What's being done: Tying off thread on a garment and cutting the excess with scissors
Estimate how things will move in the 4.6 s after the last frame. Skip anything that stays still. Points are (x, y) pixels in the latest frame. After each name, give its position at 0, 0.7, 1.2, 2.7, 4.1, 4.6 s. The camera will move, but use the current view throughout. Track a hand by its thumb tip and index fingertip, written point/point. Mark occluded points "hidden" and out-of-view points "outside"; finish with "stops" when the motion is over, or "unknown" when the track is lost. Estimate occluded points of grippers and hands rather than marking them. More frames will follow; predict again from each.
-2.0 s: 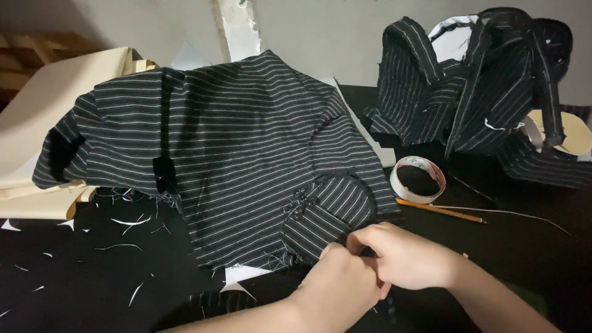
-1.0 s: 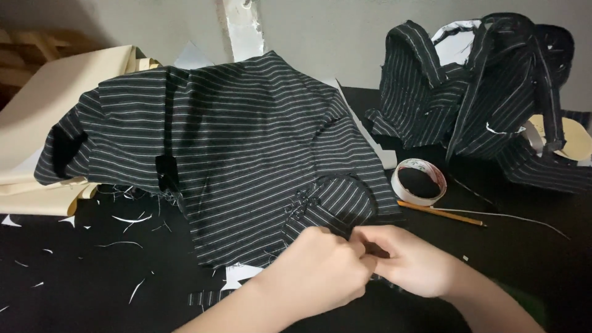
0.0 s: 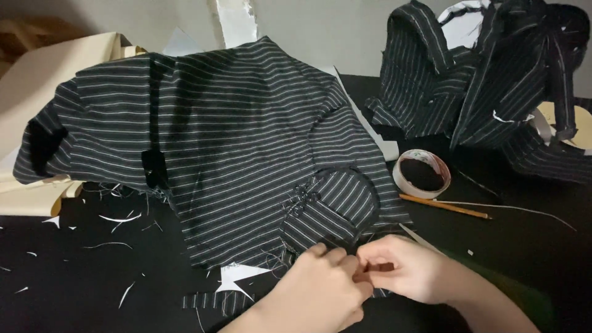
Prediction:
narrow pinstriped fabric strip: (377, 291) hidden hidden (368, 256) (361, 267) (364, 272)
left hand: (358, 308)/(356, 289) (347, 289)/(354, 277) (356, 273)/(361, 264) (363, 257)/(362, 254) (361, 253)/(378, 262) (362, 258)/(377, 260)
right hand: (365, 280)/(380, 282) (362, 270)/(360, 279) (373, 259)/(372, 270) (378, 261)/(369, 266) (368, 268)/(364, 267) (387, 259)/(370, 263)

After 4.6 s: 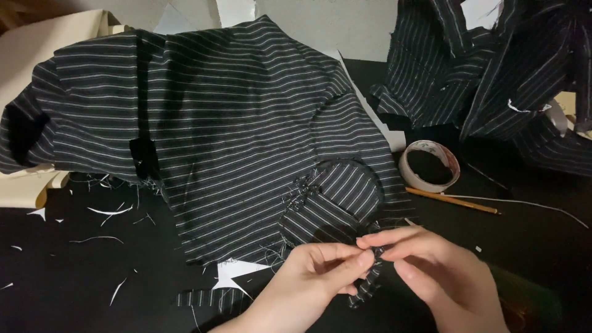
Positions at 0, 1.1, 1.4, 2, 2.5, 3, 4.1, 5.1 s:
narrow pinstriped fabric strip: (372, 273) (373, 279) (386, 285) (396, 272) (400, 272) stops
left hand: (369, 257)/(384, 259) (370, 255)/(385, 262) (374, 268)/(390, 264) (387, 284)/(390, 273) (392, 287)/(393, 278) (391, 289)/(395, 279) (390, 289)/(394, 284) (391, 288)/(392, 285)
right hand: (398, 261)/(379, 264) (380, 265)/(381, 269) (392, 265)/(389, 275) (395, 273)/(401, 283) (401, 279)/(404, 286) (401, 281)/(408, 285) (402, 280)/(410, 281) (401, 291)/(410, 280)

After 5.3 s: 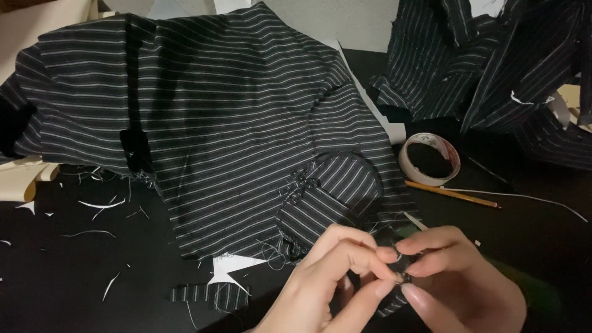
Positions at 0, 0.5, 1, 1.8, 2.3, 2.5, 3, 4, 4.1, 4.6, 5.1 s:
narrow pinstriped fabric strip: (401, 271) (396, 272) (398, 272) (400, 277) (399, 275) (399, 274) (402, 277) (408, 282) (410, 283) (410, 284) (398, 275)
left hand: (389, 283)/(391, 280) (386, 280)/(388, 276) (387, 282)/(389, 284) (387, 281)/(389, 281) (387, 281)/(388, 279) (388, 280)/(388, 279) (390, 281)/(392, 278) (396, 285)/(398, 285) (399, 287)/(399, 287) (398, 286)/(397, 285) (395, 283)/(393, 267)
right hand: (411, 286)/(410, 274) (411, 280)/(402, 272) (407, 283)/(406, 277) (410, 285)/(405, 274) (404, 284)/(405, 273) (405, 282)/(404, 273) (411, 280)/(407, 273) (417, 278)/(411, 273) (413, 278)/(411, 270) (417, 277)/(413, 270) (406, 274)/(403, 272)

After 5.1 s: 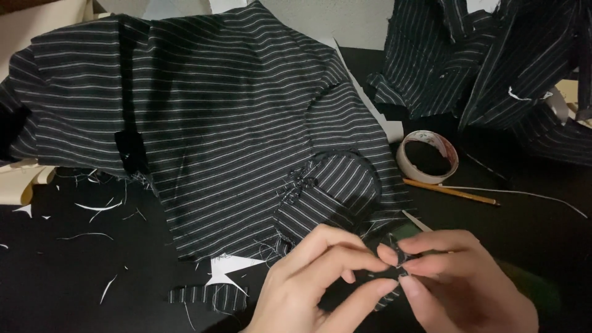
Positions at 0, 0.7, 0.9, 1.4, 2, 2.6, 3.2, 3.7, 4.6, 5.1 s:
narrow pinstriped fabric strip: (395, 274) (392, 270) (393, 274) (395, 273) (387, 276) (375, 266) (365, 274) (382, 282) (386, 297) (385, 294)
left hand: (391, 282)/(389, 266) (382, 274)/(380, 281) (384, 278)/(380, 283) (382, 280)/(383, 287) (379, 275)/(380, 285) (378, 271)/(389, 264) (380, 284)/(377, 247) (386, 280)/(386, 277) (377, 285)/(398, 281) (363, 273)/(377, 263)
right hand: (403, 273)/(400, 271) (393, 271)/(393, 270) (395, 269)/(397, 271) (398, 268)/(406, 262) (384, 280)/(380, 269) (383, 260)/(378, 252) (384, 259)/(369, 248) (393, 254)/(372, 239) (388, 264)/(377, 247) (388, 265)/(380, 241)

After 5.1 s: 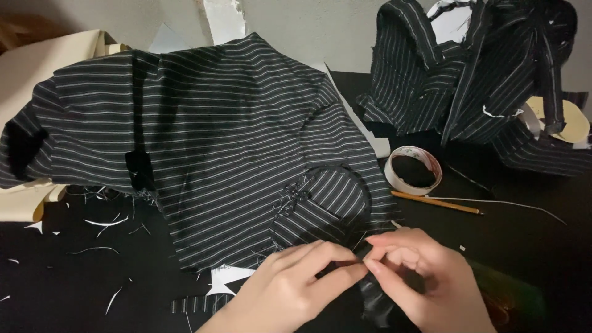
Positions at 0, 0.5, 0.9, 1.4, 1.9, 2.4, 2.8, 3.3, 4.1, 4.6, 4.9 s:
narrow pinstriped fabric strip: (372, 294) (366, 304) (374, 295) (369, 300) (373, 307) (364, 313) (361, 290) (364, 305) (376, 311) (369, 314) (371, 313)
left hand: (351, 275)/(363, 265) (354, 280)/(345, 288) (357, 275)/(363, 272) (353, 274)/(343, 285) (352, 281)/(332, 301) (359, 305)/(351, 315) (360, 307)/(362, 313) (360, 301)/(362, 305) (363, 308)/(368, 306) (363, 304)/(364, 312) (363, 301)/(365, 310)
right hand: (376, 269)/(367, 246) (370, 272)/(361, 266) (377, 270)/(367, 254) (373, 281)/(368, 266) (364, 288)/(366, 280) (363, 301)/(366, 309) (377, 307)/(398, 328) (371, 302)/(383, 317) (379, 299)/(393, 284) (373, 298)/(398, 286) (377, 295)/(396, 285)

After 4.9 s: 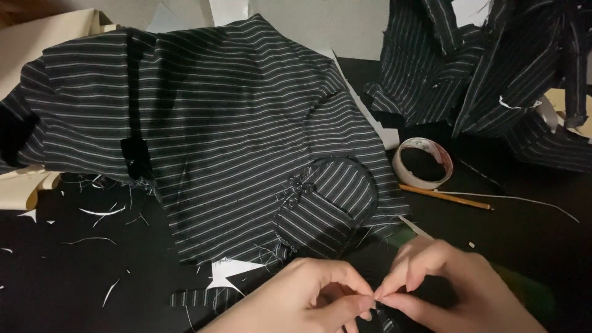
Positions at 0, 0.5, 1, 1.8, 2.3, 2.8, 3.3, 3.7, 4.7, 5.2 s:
narrow pinstriped fabric strip: (382, 316) (385, 319) (380, 320) (377, 328) (379, 328) (374, 321) (377, 322) (378, 324) (383, 291) (377, 283)
left hand: (373, 303)/(375, 312) (375, 309)/(379, 311) (376, 312)/(379, 319) (373, 316)/outside (376, 324)/(376, 324) (371, 311)/(377, 310) (372, 318)/(377, 311) (372, 318)/(377, 311) (369, 286)/(381, 292) (367, 284)/(380, 287)
right hand: (389, 297)/(409, 288) (391, 302)/(409, 287) (388, 307)/(408, 291) (384, 317)/(388, 302) (384, 312)/(392, 303) (385, 308)/(404, 302) (386, 307)/(405, 299) (381, 309)/(406, 301) (380, 310)/(402, 292) (386, 289)/(397, 281)

